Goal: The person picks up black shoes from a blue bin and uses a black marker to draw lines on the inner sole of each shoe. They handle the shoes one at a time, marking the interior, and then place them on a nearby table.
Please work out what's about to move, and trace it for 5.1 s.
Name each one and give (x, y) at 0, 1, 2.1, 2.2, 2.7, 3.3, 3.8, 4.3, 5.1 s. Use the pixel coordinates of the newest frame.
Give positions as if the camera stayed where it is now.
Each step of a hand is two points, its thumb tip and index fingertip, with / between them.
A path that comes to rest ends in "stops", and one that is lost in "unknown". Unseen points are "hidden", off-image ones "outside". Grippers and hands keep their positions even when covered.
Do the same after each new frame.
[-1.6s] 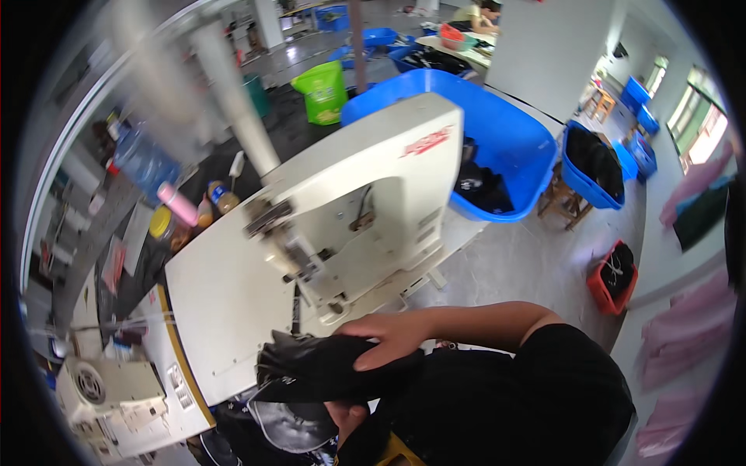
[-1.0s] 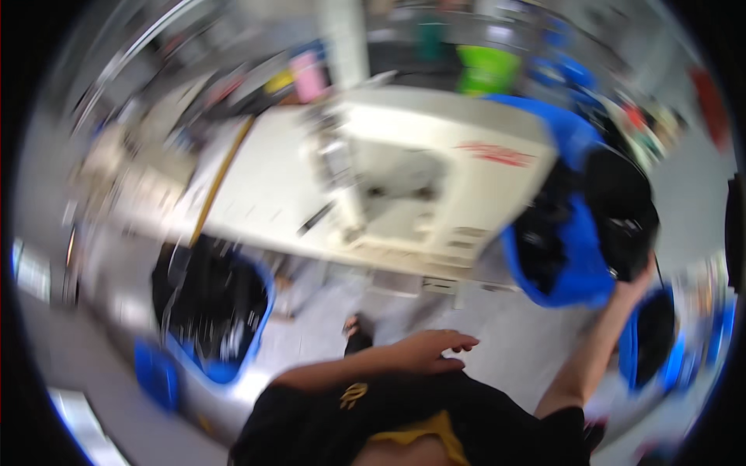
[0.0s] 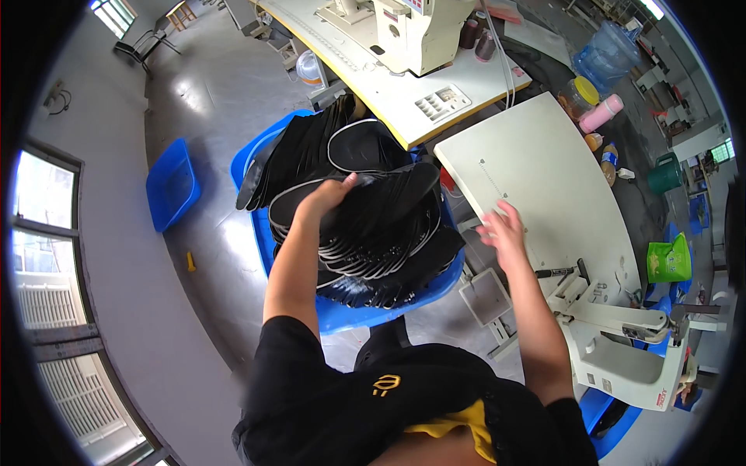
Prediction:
stack of flowered black shoe uppers: (359, 216) (377, 222) (411, 257) (409, 258) (407, 253) (410, 251) (406, 248) (409, 248) (402, 251)
black shoe upper with silver flowers: hidden (373, 215) (418, 251) (416, 252) (416, 247) (422, 248) (417, 244) (418, 245) (413, 247)
left hand: (355, 175)/(343, 190) (322, 282)/(379, 238) (391, 277)/(418, 255) (380, 277)/(413, 255) (365, 266)/(407, 249) (386, 254)/(405, 240) (354, 259)/(400, 240) (393, 280)/(419, 263) (377, 280)/(417, 268)
right hand: (490, 212)/(497, 202) (444, 242)/(440, 209) (487, 256)/(457, 247) (477, 266)/(456, 245) (465, 259)/(457, 241) (453, 272)/(464, 244) (441, 256)/(448, 237) (468, 248)/(449, 256) (455, 247)/(460, 255)

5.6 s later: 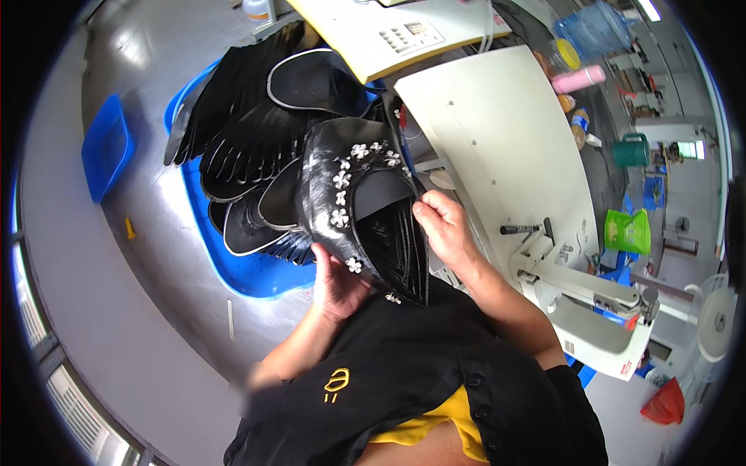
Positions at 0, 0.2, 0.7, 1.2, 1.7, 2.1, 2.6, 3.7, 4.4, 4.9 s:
black marker: (520, 230) (520, 230) (514, 198) (481, 321) (590, 237) (445, 210) (479, 197) (464, 192) (459, 198) (456, 199)
black marker cap: hidden hidden hidden (416, 313) (336, 300) hidden hidden hidden hidden hidden
left hand: (313, 244)/(361, 226) (302, 240)/(357, 223) (297, 241)/(302, 242) (444, 346)/(429, 303) (342, 312)/(346, 296) (357, 228)/(368, 225) (376, 189)/(407, 185) (376, 192)/(401, 187) stops
right hand: (415, 204)/(419, 214) (437, 214)/(434, 215) (510, 213)/(515, 200) (496, 331)/(464, 314) (586, 247)/(581, 238) (419, 199)/(430, 177) (453, 183)/(455, 165) (435, 199)/(435, 182) (436, 200)/(431, 184) (431, 203)/(428, 189)

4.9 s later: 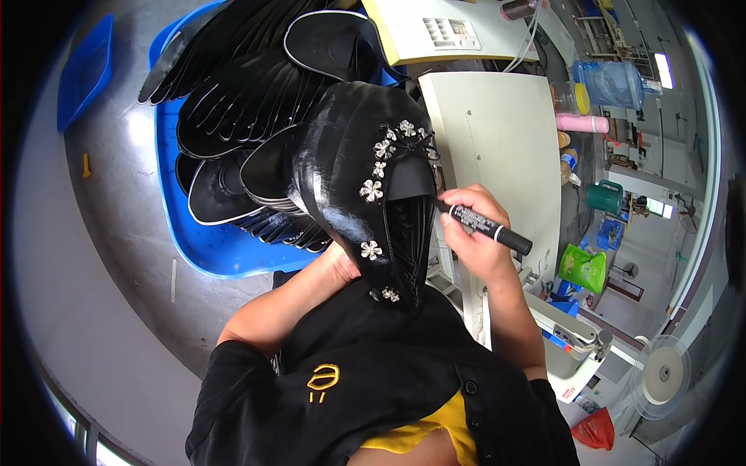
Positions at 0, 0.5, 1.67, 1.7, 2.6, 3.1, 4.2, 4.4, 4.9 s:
black marker: (485, 227) (485, 234) (479, 227) (479, 227) (483, 224) (488, 213) (486, 216) (505, 215) (442, 144)
black shoe upper with silver flowers: (367, 190) (367, 191) (363, 191) (363, 191) (365, 190) (363, 189) (362, 194) (362, 193) (363, 171)
right hand: (446, 218)/(450, 204) (448, 221)/(453, 208) (441, 215)/(445, 203) (441, 215)/(445, 203) (443, 212)/(447, 202) (443, 208)/(450, 200) (440, 214)/(447, 202) (462, 206)/(469, 189) (417, 143)/(427, 111)

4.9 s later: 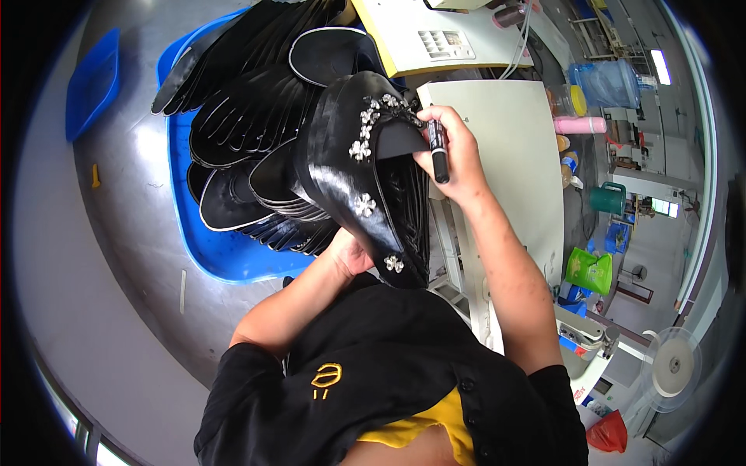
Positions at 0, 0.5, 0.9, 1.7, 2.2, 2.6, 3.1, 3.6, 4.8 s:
stack of flowered black shoe uppers: (350, 192) (344, 186) (318, 175) (346, 184) (347, 190) (331, 177) (338, 179) (337, 180) (354, 186)
black marker: (438, 149) (430, 141) (445, 176) (552, 195) (430, 206) (523, 250) (539, 213) (475, 224) (451, 198)
black marker cap: hidden hidden (315, 231) hidden hidden (335, 237) (338, 243) (327, 237) hidden
black shoe upper with silver flowers: (364, 172) (340, 171) (369, 191) (519, 197) (507, 182) (507, 182) hidden hidden hidden
black shoe upper with silver flowers: hidden hidden hidden (353, 180) (359, 185) (451, 219) (509, 199) (496, 172) (496, 172)
black shoe upper with silver flowers: hidden hidden hidden hidden hidden (342, 167) (349, 173) (349, 175) (370, 184)
left hand: (376, 201)/(403, 203) (382, 199)/(400, 192) (301, 203)/(332, 189) (325, 208)/(347, 200) (328, 209)/(355, 197) (314, 211)/(341, 199) (319, 218)/(342, 208) (325, 215)/(341, 206) (377, 176)/(384, 161)
right hand: (415, 149)/(423, 119) (405, 139)/(407, 112) (410, 164)/(426, 141) (539, 189)/(556, 183) (399, 196)/(418, 175) (500, 234)/(515, 211) (532, 210)/(542, 204) (455, 208)/(465, 191) (424, 178)/(429, 171)

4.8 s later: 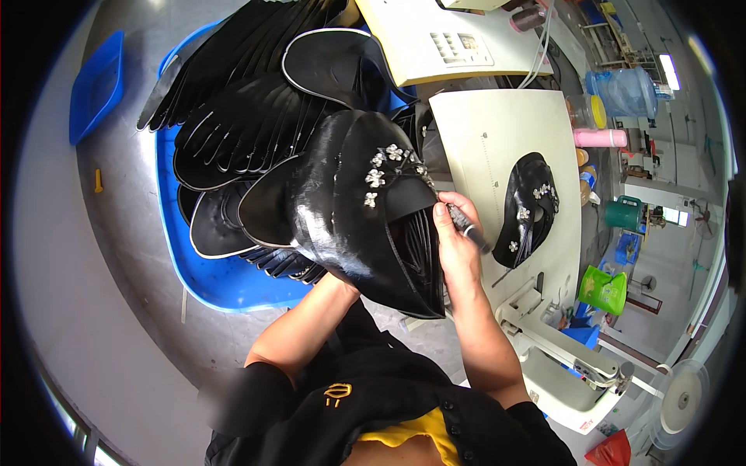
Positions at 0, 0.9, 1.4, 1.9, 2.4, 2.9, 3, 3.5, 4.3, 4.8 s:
stack of flowered black shoe uppers: (356, 212) (353, 210) (348, 211) (342, 217) stops
black marker: (466, 227) (502, 221) (460, 226) (491, 232) (480, 241) (479, 251) (476, 246) (478, 248) (471, 235) (470, 233)
black shoe upper with silver flowers: (373, 210) (365, 209) (360, 210) (356, 213) stops
left hand: (381, 202)/(390, 182) (379, 225)/(398, 228) (382, 222)/(395, 209) (388, 228)/(390, 203) (391, 239)/(386, 206) (390, 241)/(383, 207) (389, 240)/(383, 206) (388, 242)/(382, 206) (390, 244)/(382, 205) (388, 241)/(378, 200)
right hand: (436, 204)/(441, 194) (471, 203)/(475, 177) (422, 224)/(437, 192) (462, 232)/(460, 217) (443, 244)/(441, 228) (441, 251)/(436, 238) (440, 246)/(436, 231) (441, 253)/(433, 238) (431, 232)/(427, 215) (434, 233)/(427, 216)

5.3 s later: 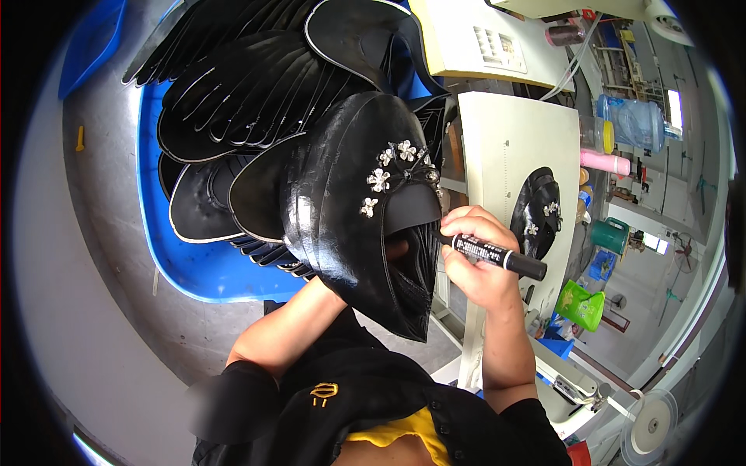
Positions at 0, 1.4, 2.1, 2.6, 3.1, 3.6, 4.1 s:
black marker: (493, 255) (542, 267) (450, 206) (487, 195) (496, 203) (494, 212) (493, 216)
black shoe upper with silver flowers: (367, 212) (526, 237) (535, 234) stops
left hand: (400, 242)/(391, 192) (406, 244)/(407, 221) (392, 218)/(410, 201) (416, 228)/(414, 193) (418, 228)/(409, 197) (418, 230)/(407, 196) (414, 229)/(403, 197)
right hand: (450, 247)/(449, 231) (542, 262)/(556, 259) (416, 188)/(435, 157) (451, 174)/(453, 152) (451, 204)/(456, 194) (451, 215)/(456, 202) (451, 218)/(456, 208)

